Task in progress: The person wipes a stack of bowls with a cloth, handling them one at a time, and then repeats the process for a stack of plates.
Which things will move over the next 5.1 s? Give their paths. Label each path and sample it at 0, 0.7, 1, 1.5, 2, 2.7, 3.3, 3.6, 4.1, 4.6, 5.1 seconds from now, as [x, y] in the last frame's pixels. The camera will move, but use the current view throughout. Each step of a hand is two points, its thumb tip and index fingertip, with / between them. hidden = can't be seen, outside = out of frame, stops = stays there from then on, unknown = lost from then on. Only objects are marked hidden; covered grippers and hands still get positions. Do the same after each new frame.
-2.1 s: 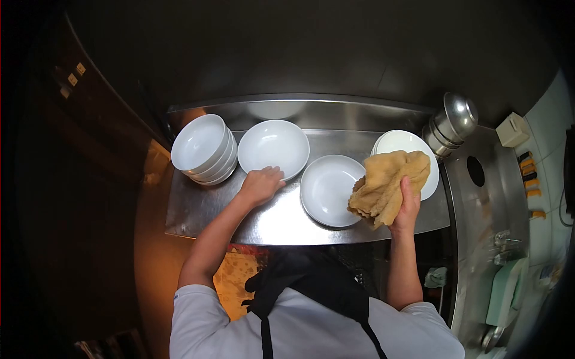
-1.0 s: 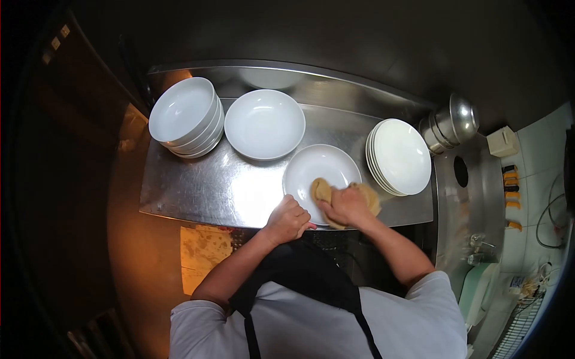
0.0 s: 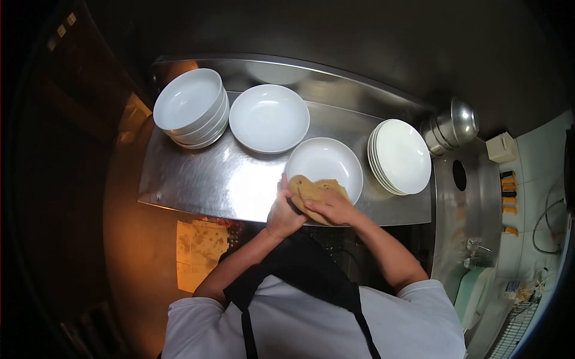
tan cloth: [316, 196] [327, 186] [324, 167] [356, 175] [342, 154] [393, 181] [381, 181] [369, 148] [351, 142] [329, 163] [334, 181]
shallow white bowl: [323, 175] [328, 174] [330, 176] [327, 174] [331, 175] [328, 171] [353, 176] [335, 170] [321, 167] [304, 155] [311, 158]
left hand: [315, 212]/[293, 193] [317, 216]/[303, 196] [315, 221]/[304, 201] [321, 213]/[301, 198] [319, 214]/[294, 173] [301, 194]/[306, 185] [357, 202]/[356, 181] [334, 203]/[332, 183] [320, 201]/[321, 180] [304, 183]/[297, 160] [308, 181]/[302, 160]
right hand: [307, 205]/[304, 197] [315, 208]/[308, 191] [311, 191]/[304, 168] [338, 176]/[346, 168] [329, 158]/[336, 141] [417, 181]/[401, 165] [359, 208]/[378, 175] [369, 141]/[360, 140] [340, 142]/[341, 125] [307, 182]/[327, 159] [315, 199]/[324, 179]

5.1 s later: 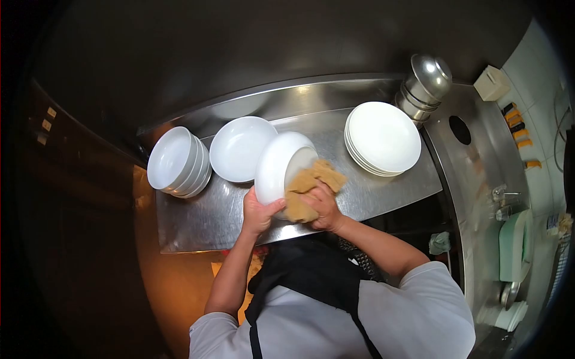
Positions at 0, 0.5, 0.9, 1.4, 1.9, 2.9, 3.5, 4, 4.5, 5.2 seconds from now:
tan cloth: [312, 187] [319, 139] [326, 160] [312, 162] [312, 143] [288, 160] [283, 104] [316, 170] [342, 180] [340, 190]
shallow white bowl: [287, 173] [294, 180] [285, 186] [277, 191] [253, 173] [240, 104] [241, 119] [243, 130] [245, 146] [243, 145]
left hand: [284, 196]/[274, 179] [292, 215]/[287, 195] [281, 214]/[261, 189] [273, 207]/[253, 190] [239, 206]/[219, 175] [203, 141]/[208, 119] [250, 152]/[220, 146] [252, 161]/[227, 167] [258, 177]/[251, 177] [261, 178]/[252, 177]
right hand: [301, 209]/[301, 189] [310, 144]/[301, 135] [319, 149]/[309, 142] [301, 168]/[300, 150] [302, 144]/[296, 129] [277, 150]/[283, 128] [256, 129]/[283, 68] [317, 155]/[311, 148] [348, 166]/[342, 158] [348, 177]/[342, 171]

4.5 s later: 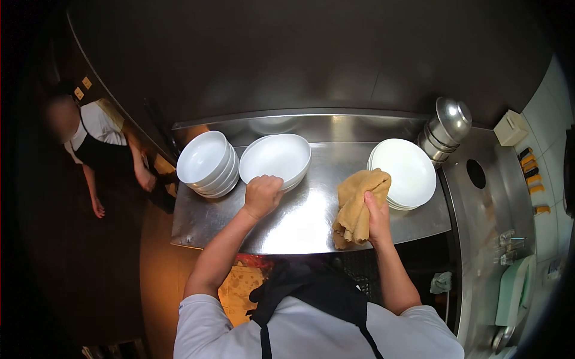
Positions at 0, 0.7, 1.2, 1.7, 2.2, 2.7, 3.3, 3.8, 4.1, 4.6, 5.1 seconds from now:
tan cloth: [359, 205] [356, 214] [390, 235] [444, 177] [403, 155] [409, 185] [386, 188] [397, 184] [393, 164] [417, 153] [404, 193]
left hand: [283, 191]/[277, 189] [285, 193]/[278, 190] [351, 224]/[353, 208] [402, 209]/[400, 197] [394, 214]/[394, 201] [393, 213]/[386, 199] [392, 210]/[365, 185] [393, 213]/[362, 173] [391, 213]/[386, 197] [396, 201]/[387, 194] [389, 209]/[382, 197]
right hand: [367, 193]/[363, 185] [365, 203]/[361, 197] [404, 227]/[402, 221] [439, 178]/[448, 166] [391, 173]/[386, 159] [405, 177]/[399, 177] [375, 196]/[376, 180] [386, 199]/[381, 180] [377, 178]/[377, 157] [400, 162]/[404, 147] [390, 192]/[399, 190]

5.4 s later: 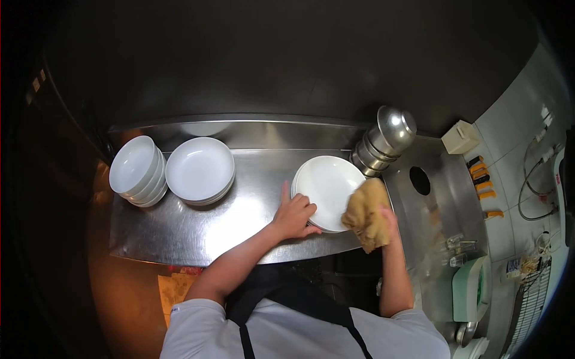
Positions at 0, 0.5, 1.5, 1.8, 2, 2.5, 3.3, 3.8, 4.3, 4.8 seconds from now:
tan cloth: [368, 214] [410, 232] [374, 159] [332, 168] [330, 171] [348, 150] [313, 184] [310, 174] [354, 141] [258, 227]
large white plate: [331, 193] [340, 198] [358, 179] [319, 174] [307, 172] [312, 172] [298, 130] [267, 120] [271, 134] [235, 125]
left hand: [317, 230]/[312, 211] [321, 231]/[333, 220] [339, 206]/[341, 196] [313, 197]/[312, 186] [301, 196]/[301, 188] [273, 215]/[275, 196] [286, 185]/[277, 171] [242, 165]/[231, 141] [208, 190]/[226, 141] [219, 165]/[204, 144]
right hand: [379, 207]/[367, 200] [431, 235]/[425, 217] [376, 154]/[368, 147] [330, 171]/[338, 150] [317, 179]/[320, 162] [354, 136]/[335, 130] [292, 197]/[313, 175] [276, 200]/[304, 165] [354, 123]/[336, 105] [247, 226]/[249, 201]

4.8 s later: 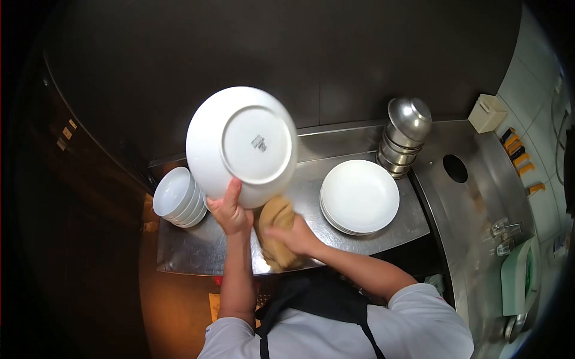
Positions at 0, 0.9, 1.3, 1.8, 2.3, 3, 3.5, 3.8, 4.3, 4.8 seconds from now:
tan cloth: [279, 232] [388, 197] [404, 204] [423, 194] [377, 196] [417, 209] [401, 186] [373, 204] [406, 202] [389, 180]
large white plate: [243, 146] [304, 223] [312, 200] [305, 188] stops
large white plate: [360, 196] [360, 196] [360, 196] [360, 196] [360, 196] [390, 190] [393, 192] [393, 193] [390, 193] [398, 185]
left hand: [233, 180]/[220, 166] [297, 259]/[301, 252] [308, 228]/[309, 228] [307, 221]/[307, 213] [377, 245]/[378, 232] [374, 244]/[374, 232] [374, 244]/[370, 232] [373, 242]/[353, 216] [373, 243]/[367, 231] [376, 239]/[370, 231]
right hand: [267, 231]/[270, 210] [373, 202]/[381, 183] [388, 209]/[398, 190] [420, 192]/[429, 184] [370, 218]/[370, 193] [397, 217]/[403, 204] [385, 197]/[394, 175] [355, 216]/[359, 196] [396, 207]/[399, 198] [372, 194]/[374, 175]

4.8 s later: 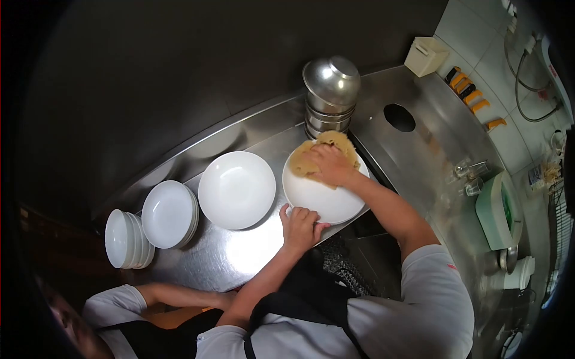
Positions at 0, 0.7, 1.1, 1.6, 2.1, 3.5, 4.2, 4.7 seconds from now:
tan cloth: [323, 156] [335, 158] [307, 187] [383, 203] [412, 212] [361, 130] [317, 179] [345, 183]
large white plate: [325, 181] [288, 206] [309, 196] [350, 199] [390, 214] [368, 211] [347, 197] [291, 173]
left hand: [327, 225]/[316, 219] [323, 227]/[309, 221] [321, 223]/[292, 208] [332, 228]/[326, 198] [335, 231]/[335, 216] [312, 224]/[311, 211] [299, 216]/[298, 204] [247, 241]/[237, 201]
right hand: [309, 176]/[305, 154] [321, 174]/[324, 147] [291, 204]/[298, 179] [403, 202]/[385, 187] [433, 214]/[421, 195] [347, 150]/[347, 124] [303, 212]/[301, 168] [350, 153]/[327, 145]

